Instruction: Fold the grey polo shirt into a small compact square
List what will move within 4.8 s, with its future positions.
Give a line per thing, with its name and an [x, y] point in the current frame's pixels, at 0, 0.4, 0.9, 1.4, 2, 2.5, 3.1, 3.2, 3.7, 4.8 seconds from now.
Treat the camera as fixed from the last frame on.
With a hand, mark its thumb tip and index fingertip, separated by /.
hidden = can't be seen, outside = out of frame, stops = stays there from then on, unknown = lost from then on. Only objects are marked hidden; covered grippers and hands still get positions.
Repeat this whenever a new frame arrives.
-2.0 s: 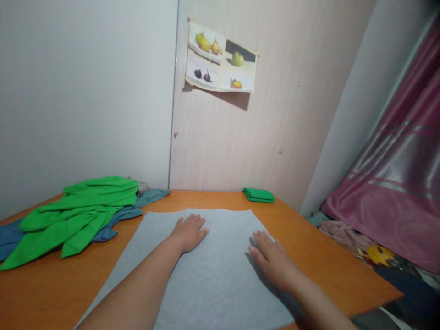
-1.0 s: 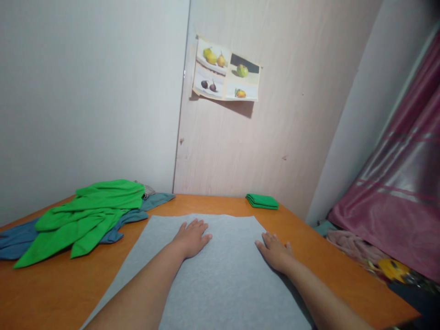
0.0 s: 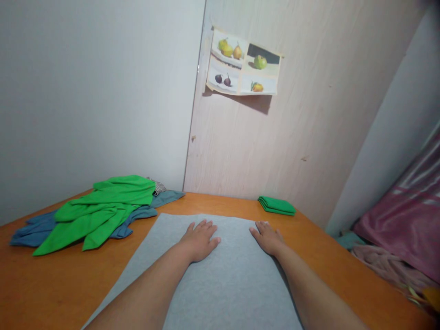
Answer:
left hand: [220, 239]/[217, 229] [221, 240]/[218, 229] [221, 241]/[218, 229] [208, 232]/[199, 220] [189, 223]/[179, 218] [201, 228]/[193, 219] [199, 228]/[189, 219] [196, 227]/[186, 218] [217, 234]/[215, 223] unknown
right hand: [251, 229]/[257, 223] [254, 228]/[261, 223] [233, 237]/[236, 225] [235, 238]/[237, 226] [236, 239]/[237, 226] [235, 238]/[237, 226] [249, 232]/[252, 225] [253, 231]/[257, 224] [230, 239]/[231, 226] [258, 226]/[265, 223]

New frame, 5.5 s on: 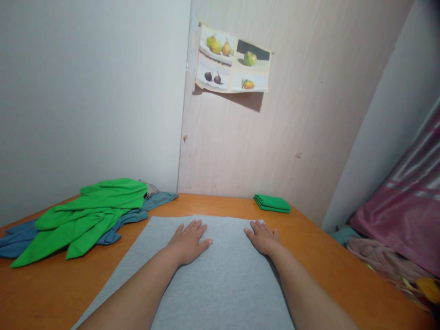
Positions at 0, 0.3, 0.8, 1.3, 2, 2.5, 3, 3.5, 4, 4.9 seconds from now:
right hand: [246, 230]/[252, 223] [250, 227]/[257, 221] [228, 235]/[230, 224] [251, 226]/[258, 222] [228, 238]/[233, 226] [218, 248]/[217, 232] [216, 249]/[216, 232] [214, 253]/[217, 234] [214, 253]/[217, 233] unknown

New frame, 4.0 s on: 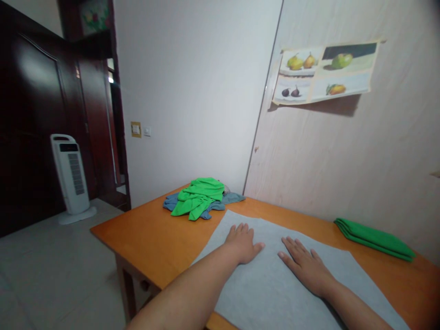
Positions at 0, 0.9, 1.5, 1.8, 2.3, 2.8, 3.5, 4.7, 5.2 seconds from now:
left hand: [265, 245]/[253, 231] [245, 248]/[233, 231] [224, 237]/[217, 226] [224, 260]/[219, 239] [241, 270]/[238, 252] [263, 262]/[257, 244] [265, 277]/[260, 254] [249, 268]/[242, 245] [251, 272]/[243, 246]

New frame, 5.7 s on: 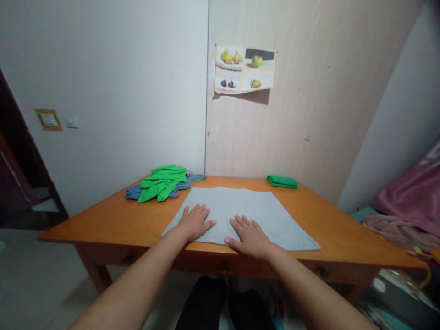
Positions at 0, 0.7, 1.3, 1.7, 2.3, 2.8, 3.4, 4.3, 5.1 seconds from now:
left hand: [216, 222]/[211, 211] [223, 244]/[218, 218] [221, 240]/[216, 218] [216, 233]/[212, 216] [211, 217]/[206, 208] [219, 207]/[212, 206] [227, 203]/[221, 197] [226, 203]/[226, 198] [226, 204]/[226, 198]

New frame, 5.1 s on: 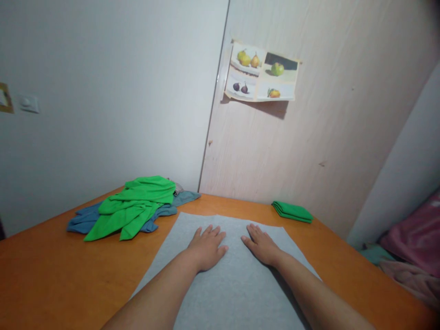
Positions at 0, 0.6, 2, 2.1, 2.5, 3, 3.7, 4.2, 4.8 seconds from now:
grey polo shirt: [228, 258] [228, 258] [228, 258] [228, 258] [231, 261] [233, 260] [232, 260] [232, 259] [240, 227]
right hand: [243, 238]/[249, 227] [263, 236]/[269, 228] [268, 234]/[263, 225] [268, 233]/[262, 225] [266, 233]/[264, 231] [271, 241]/[267, 238] [274, 243]/[266, 241] [273, 241]/[268, 238] [278, 202]/[277, 201]

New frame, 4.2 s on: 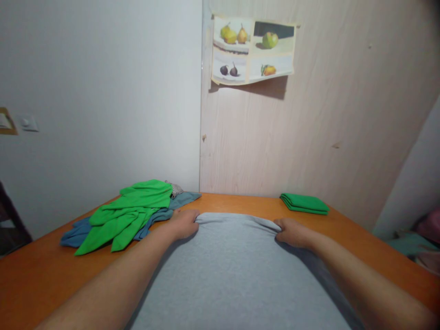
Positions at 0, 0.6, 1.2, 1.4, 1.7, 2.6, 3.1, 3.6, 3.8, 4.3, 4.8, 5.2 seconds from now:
grey polo shirt: [234, 264] [238, 230] [242, 252] [243, 257] [243, 266] [246, 270] [246, 267] [245, 268] [246, 268] [246, 274] [241, 270] [241, 270]
left hand: [194, 226]/[196, 225] [195, 184]/[197, 183] [171, 272]/[182, 272] [167, 297]/[177, 296] [162, 316]/[163, 319] [198, 289]/[188, 297] [219, 275]/[214, 254] [225, 296]/[222, 273] [216, 294]/[220, 289] [217, 322]/[213, 329] [161, 262]/[163, 263] [158, 270]/[165, 260]
right hand: [282, 240]/[276, 237] [284, 195]/[283, 195] [317, 283]/[307, 278] [331, 306]/[315, 296] [354, 323]/[334, 308] [355, 324]/outside [283, 287]/[276, 260] [281, 291]/[278, 287] [285, 297]/[285, 302] [281, 315]/[284, 319] [277, 302]/[284, 313] [266, 281]/[269, 289]

